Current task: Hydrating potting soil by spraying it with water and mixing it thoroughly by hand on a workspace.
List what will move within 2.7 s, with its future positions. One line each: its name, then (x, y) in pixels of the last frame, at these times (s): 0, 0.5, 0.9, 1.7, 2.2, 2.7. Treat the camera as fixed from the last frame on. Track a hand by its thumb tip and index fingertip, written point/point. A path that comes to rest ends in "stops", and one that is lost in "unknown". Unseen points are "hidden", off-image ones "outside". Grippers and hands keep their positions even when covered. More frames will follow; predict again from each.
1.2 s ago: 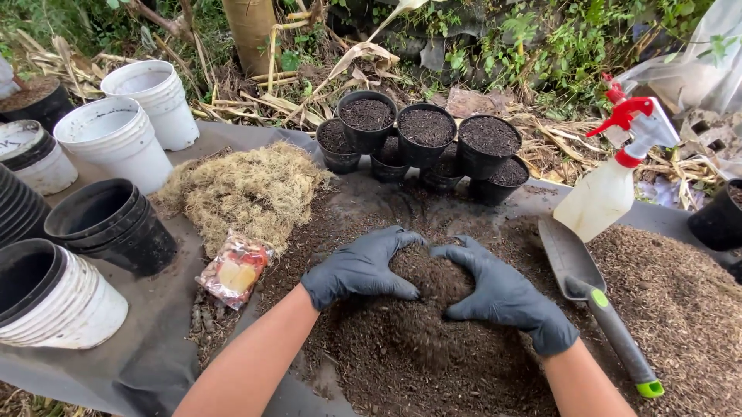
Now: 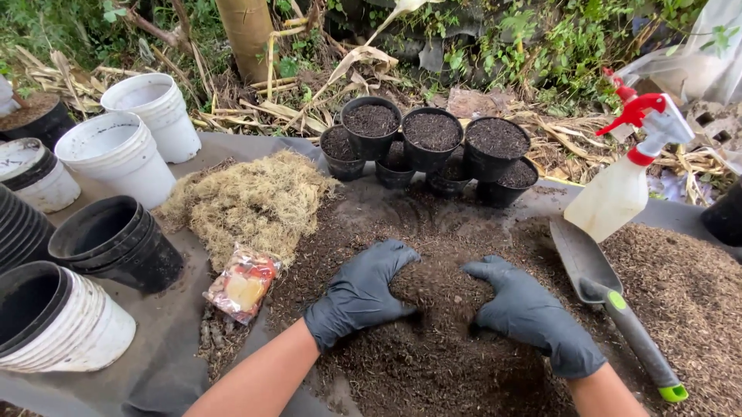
dark potting soil: (438, 319) (432, 322) (423, 324) (434, 321) (438, 310) (432, 312)
left hand: (426, 313)/(424, 262) (384, 264)/(393, 256) (373, 251)/(379, 258) (397, 255)/(392, 244) (410, 259)/(407, 229) (434, 305)/(430, 247)
right hand: (469, 323)/(457, 268) (478, 293)/(479, 266) (451, 317)/(453, 275) (474, 305)/(454, 271) (469, 252)/(461, 247) (442, 290)/(423, 250)

